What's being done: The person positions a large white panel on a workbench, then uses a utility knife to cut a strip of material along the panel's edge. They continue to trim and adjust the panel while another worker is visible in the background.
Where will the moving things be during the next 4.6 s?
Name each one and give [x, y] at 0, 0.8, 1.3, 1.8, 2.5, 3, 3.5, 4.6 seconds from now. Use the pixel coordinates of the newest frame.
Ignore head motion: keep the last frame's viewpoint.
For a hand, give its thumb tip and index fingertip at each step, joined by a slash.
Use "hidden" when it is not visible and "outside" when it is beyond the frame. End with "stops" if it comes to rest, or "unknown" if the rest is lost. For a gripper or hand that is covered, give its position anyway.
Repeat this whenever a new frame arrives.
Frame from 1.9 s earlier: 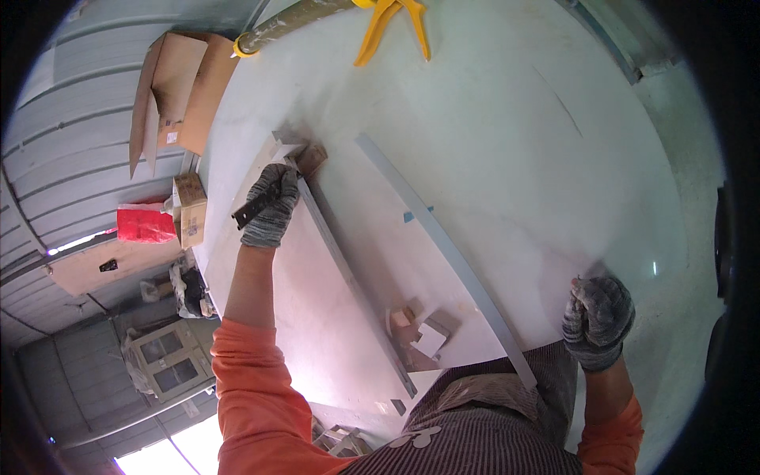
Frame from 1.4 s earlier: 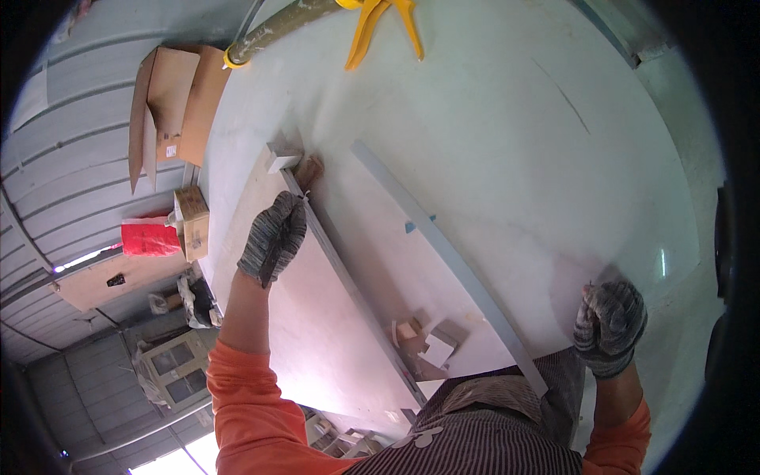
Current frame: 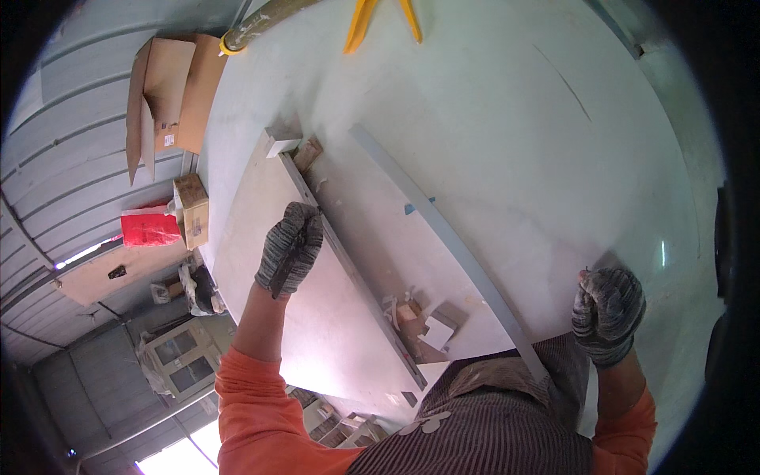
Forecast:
black flat knife blade: [289, 264] [246, 214] [251, 203] [258, 223] [265, 201] [271, 263] [280, 320] [359, 323]
left hand: [313, 231]/[314, 229] [270, 168]/[270, 163] [281, 166]/[284, 167] [281, 179]/[284, 175] [265, 169]/[276, 169] [340, 281]/[344, 277] [304, 296]/[317, 297] [352, 292]/[355, 287]
right hand: [587, 284]/[586, 275] [588, 297]/[588, 281] [587, 298]/[589, 287] [585, 302]/[586, 287] [585, 293]/[585, 287] [585, 279]/[585, 276] [530, 289]/[531, 267] [462, 287]/[447, 258]

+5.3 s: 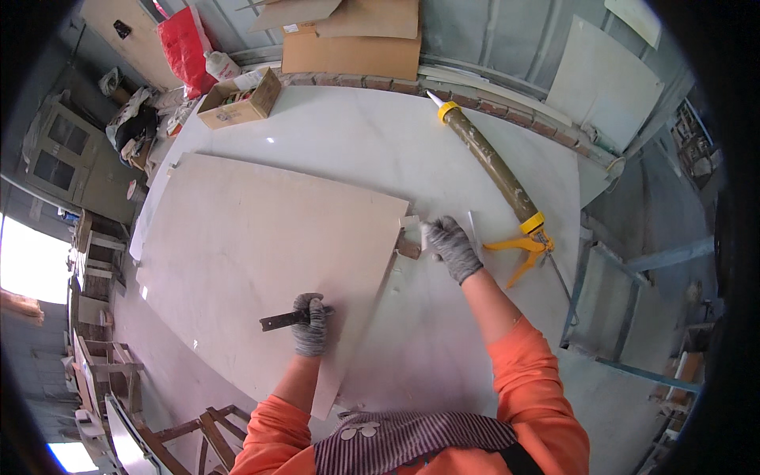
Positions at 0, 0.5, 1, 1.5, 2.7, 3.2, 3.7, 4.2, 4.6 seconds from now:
black flat knife blade: [292, 317] [295, 298] [298, 298] [363, 263] [342, 220] [356, 208] [363, 194] [354, 147] [361, 196]
small white notched block: [425, 235] [420, 225] [439, 230] hidden [419, 341] stops
small white notched block: [411, 222] [407, 227] [430, 233] hidden [402, 329] stops
left hand: [316, 300]/[319, 297] [321, 281]/[324, 278] [325, 282]/[326, 279] [393, 258]/[389, 253] [381, 218]/[378, 220] [383, 205]/[381, 212] [385, 197]/[386, 196] [375, 159]/[377, 160] [390, 199]/[380, 210]
right hand: [420, 235]/[427, 221] [407, 237]/[417, 226] [428, 243]/[439, 242] [404, 321]/[414, 293] [502, 335]/[507, 325] [499, 336]/[501, 330] stops

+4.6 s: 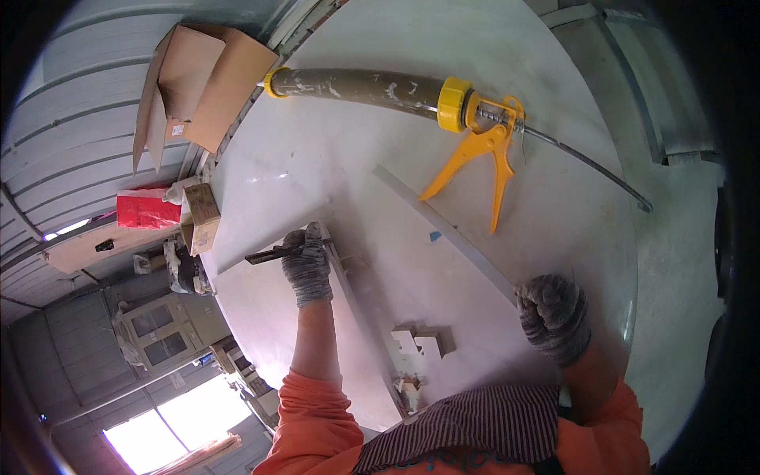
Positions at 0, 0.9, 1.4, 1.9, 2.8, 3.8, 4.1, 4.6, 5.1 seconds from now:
black flat knife blade: [281, 252] [246, 236] [265, 230] [283, 208] [266, 226] [246, 236] [293, 219] [242, 247] [259, 236]
left hand: [311, 223]/[314, 237] [274, 214]/[272, 217] [278, 211]/[276, 203] [286, 190]/[296, 204] [271, 203]/[281, 217] [248, 216]/[257, 225] [297, 206]/[309, 214] [237, 234]/[246, 241] [265, 218]/[272, 229]
right hand: [527, 295]/[525, 291] [527, 296]/[527, 293] [536, 295]/[534, 292] [534, 297]/[530, 293] [533, 293]/[531, 291] [540, 292]/[538, 289] stops

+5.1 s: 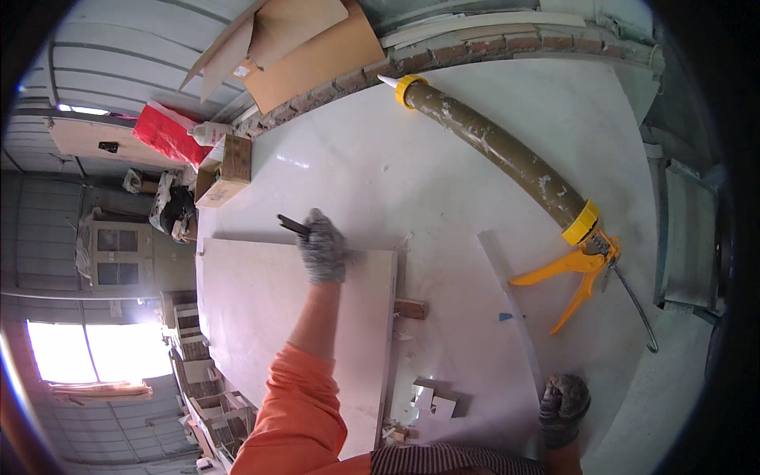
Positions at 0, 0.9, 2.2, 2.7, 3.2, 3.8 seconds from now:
black flat knife blade: [300, 229] [261, 229] [285, 216] [340, 219] [419, 237] [455, 397]
left hand: [316, 214]/[318, 228] [260, 209]/[270, 226] [300, 205]/[306, 219] [358, 198]/[361, 219] [427, 228]/[428, 237] [452, 407]/[450, 375]
right hand: [552, 385]/[554, 383] [555, 381]/[556, 381] [553, 382]/[555, 382] [553, 379]/[555, 382] [552, 378]/[554, 380] [553, 358]/[557, 353]

